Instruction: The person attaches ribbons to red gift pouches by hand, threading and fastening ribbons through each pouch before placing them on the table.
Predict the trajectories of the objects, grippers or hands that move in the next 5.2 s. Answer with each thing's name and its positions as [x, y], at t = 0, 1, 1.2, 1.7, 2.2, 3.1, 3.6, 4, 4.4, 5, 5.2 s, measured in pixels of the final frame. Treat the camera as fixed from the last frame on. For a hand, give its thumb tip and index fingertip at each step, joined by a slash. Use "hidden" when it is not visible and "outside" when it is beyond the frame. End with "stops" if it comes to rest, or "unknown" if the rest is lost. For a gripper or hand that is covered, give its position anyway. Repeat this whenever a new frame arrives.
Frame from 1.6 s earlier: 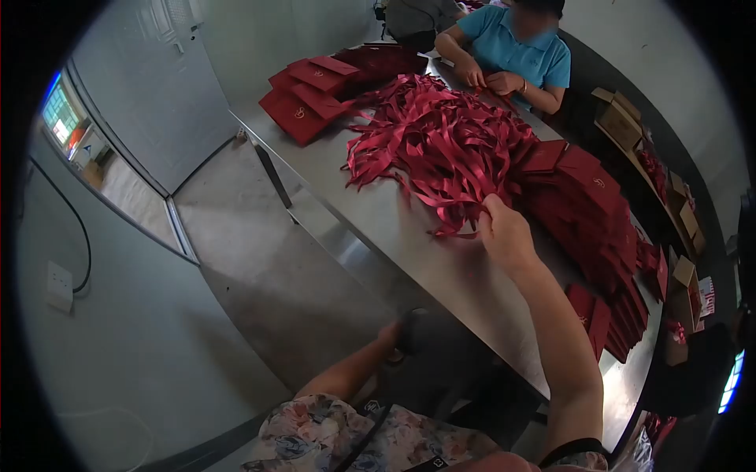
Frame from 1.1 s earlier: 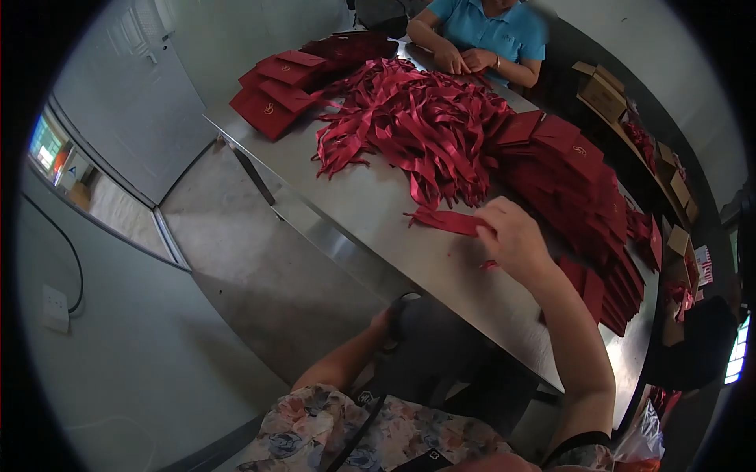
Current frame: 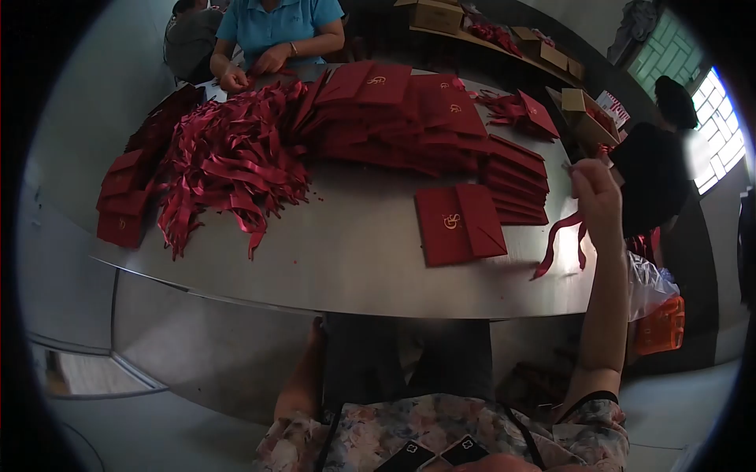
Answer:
red gift pouch with gold logo: [459, 223] [459, 223] [461, 229] [467, 216] [469, 211] [473, 212] [477, 208] [481, 207] [478, 219] [480, 232] [480, 237]
red satin ribbon: [582, 230] [528, 244] [542, 241] [543, 238] [547, 233] [549, 233] [551, 233] [552, 233] [548, 235] [544, 241] [548, 245]
red satin ribbon: [555, 236] [562, 267] stops
left hand: [316, 312]/[330, 312] [401, 306]/[402, 279] [417, 206]/[413, 203] [436, 186]/[434, 186] [445, 184]/[446, 180] [445, 183]/[444, 179] [447, 182]/[444, 178] [449, 182]/[449, 178] [451, 194]/[447, 188] [449, 201]/[455, 200] [440, 209]/[442, 212]
right hand: [577, 172]/[572, 167] [455, 200]/[458, 200] [459, 198]/[461, 194] [466, 188]/[464, 184] [465, 193]/[464, 189] [464, 194]/[463, 190] [467, 192]/[466, 188] [469, 190]/[468, 186] [465, 194]/[468, 189] [459, 202]/[456, 198] [457, 209]/[453, 199]

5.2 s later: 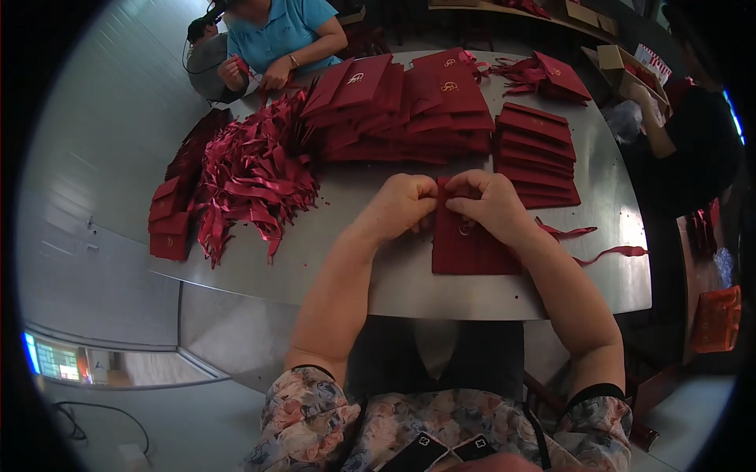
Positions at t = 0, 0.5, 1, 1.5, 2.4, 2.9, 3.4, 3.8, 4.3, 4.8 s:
red gift pouch with gold logo: [475, 230] [442, 222] [459, 228] [462, 223] [461, 200] [453, 206] [445, 205] stops
red satin ribbon: [567, 234] [479, 184] [482, 179] [456, 171] [454, 172] [448, 175] [439, 171] [441, 171] [438, 179] [434, 185]
left hand: [434, 202]/[438, 205] [400, 197]/[400, 196] [420, 201]/[420, 205] [385, 184]/[381, 185] [423, 206]/[423, 190] [430, 212]/[436, 192] [410, 200]/[410, 190] [415, 210]/[418, 187] [409, 215]/[415, 189] [402, 205]/[401, 206]
right hand: [451, 200]/[449, 189] [550, 185]/[542, 181] [449, 196]/[443, 203] [454, 187]/[449, 183] [457, 223]/[458, 218] [457, 215]/[453, 204] [453, 198]/[449, 193] [445, 199]/[441, 200] [438, 217]/[441, 212] [441, 216]/[438, 211]

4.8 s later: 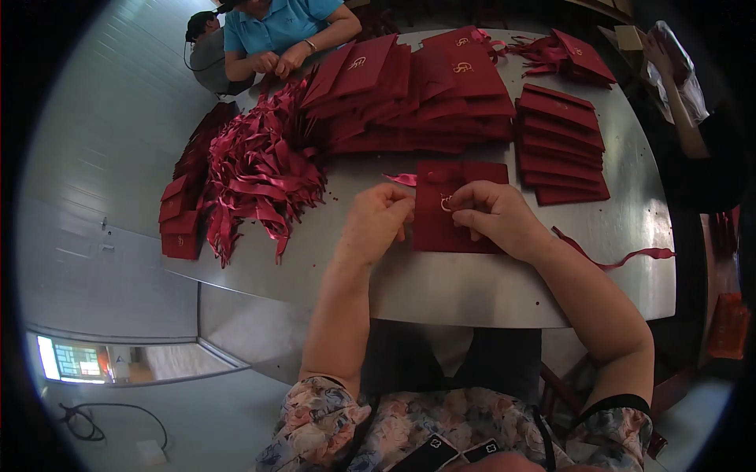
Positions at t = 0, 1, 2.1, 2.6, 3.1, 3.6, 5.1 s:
red gift pouch with gold logo: [459, 206] [459, 205] [465, 203] [472, 196] [470, 193] [473, 199] [460, 190]
red satin ribbon: [449, 179] [452, 167] [467, 172] [472, 170] [464, 167] [461, 177] [455, 170]
left hand: [413, 202]/[413, 203] [425, 206]/[423, 201] [440, 218]/[437, 206] [444, 213]/[443, 208] [441, 210]/[441, 205] [442, 208]/[440, 202] [438, 205]/[437, 199]
right hand: [457, 214]/[454, 209] [469, 208]/[463, 200] [458, 217]/[471, 216] [466, 217]/[471, 213] [458, 218]/[465, 214] [465, 209]/[471, 214] [456, 209]/[467, 208]

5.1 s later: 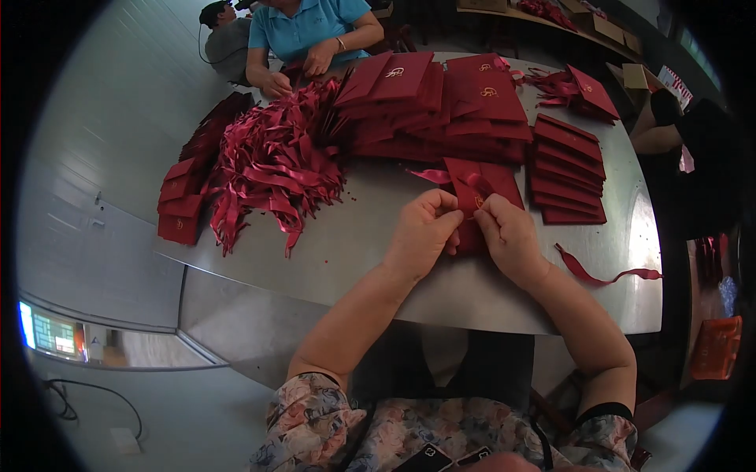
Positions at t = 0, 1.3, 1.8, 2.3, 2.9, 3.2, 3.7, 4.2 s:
red gift pouch with gold logo: [482, 202] [501, 205] [491, 215] [489, 216] [483, 213] [480, 217] [477, 223] [475, 217]
red satin ribbon: [480, 183] [516, 211] [506, 225] [488, 214] [492, 207] [482, 208] [407, 219] [404, 217]
left hand: [461, 212]/[460, 208] [466, 227]/[475, 224] [465, 233]/[468, 234] [422, 233]/[418, 233] [418, 217]/[414, 214] [396, 222]/[392, 218] [373, 231]/[369, 229] [347, 237]/[349, 238]
right hand: [476, 218]/[486, 219] [536, 179]/[535, 177] [505, 191]/[512, 186] [505, 189]/[503, 173] [507, 191]/[499, 177] [496, 197]/[490, 187] [478, 247]/[476, 208] [490, 227]/[487, 220]

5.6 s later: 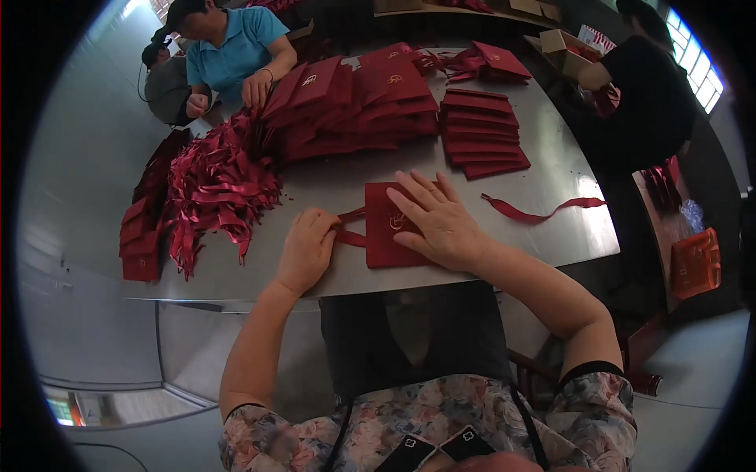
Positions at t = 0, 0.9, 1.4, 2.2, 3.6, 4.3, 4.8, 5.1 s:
red gift pouch with gold logo: [408, 224] [418, 222] [416, 205] [413, 203] [420, 195] stops
red satin ribbon: [350, 234] [364, 206] stops
red satin ribbon: [539, 218] [529, 218] [521, 203] [505, 193] [523, 192] [518, 196] [514, 195] [509, 195]
left hand: [334, 233]/[336, 224] [383, 181]/[379, 189] [388, 173]/[389, 173] [382, 168]/[386, 168] [389, 176]/[390, 167] [390, 175]/[385, 164] [389, 171]/[392, 166] [385, 167]/[390, 163]
right hand: [398, 237]/[398, 189] [405, 187]/[403, 182] [415, 170]/[416, 170] [407, 185]/[406, 179] [412, 175]/[411, 174] [411, 176]/[410, 177] [407, 166]/[416, 172] [408, 164]/[420, 171]

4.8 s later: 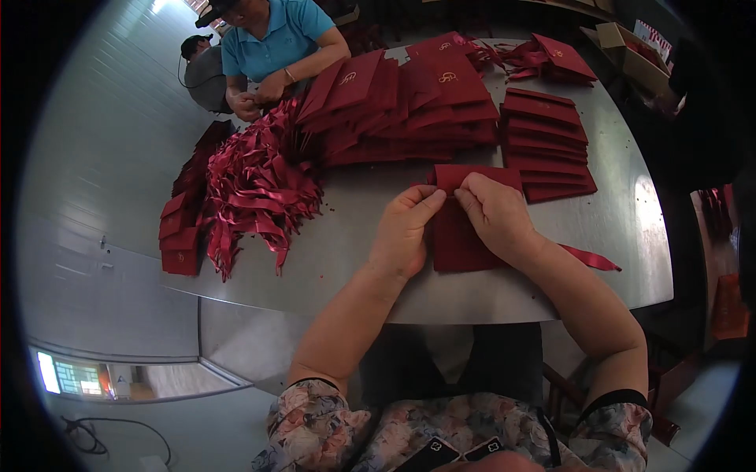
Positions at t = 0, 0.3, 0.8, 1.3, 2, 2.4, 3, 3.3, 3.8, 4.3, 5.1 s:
red gift pouch with gold logo: [474, 221] [473, 221] [479, 222] [476, 220] [486, 238] [472, 242] [465, 240] [466, 240] [468, 233] [465, 229] [474, 239]
red satin ribbon: [400, 268] [400, 268] [400, 268] [400, 268] [400, 268] [400, 268] [400, 268] [400, 268] [385, 271] [397, 257] [394, 221]
red satin ribbon: [581, 255] [576, 253] [565, 248] [559, 246] [572, 254] [560, 246] [552, 241] [538, 227] [515, 233] [476, 209] [461, 213]
left hand: [439, 195]/[443, 187] [435, 190]/[440, 185] [444, 198]/[445, 194] [443, 198]/[443, 194] [453, 213]/[463, 203] [426, 219]/[429, 216] [418, 223]/[421, 221] [396, 226]/[390, 224] [388, 214]/[386, 212] [386, 214]/[378, 202] [447, 252]/[438, 244]
right hand: [461, 191]/[471, 197] [461, 188]/[475, 196] [463, 192]/[475, 197] [463, 193]/[472, 196] [461, 198]/[471, 201] [447, 229]/[460, 203] [448, 235]/[455, 198] [448, 238]/[456, 198] [551, 258]/[538, 224] [562, 147]/[541, 129] [471, 242]/[469, 229]

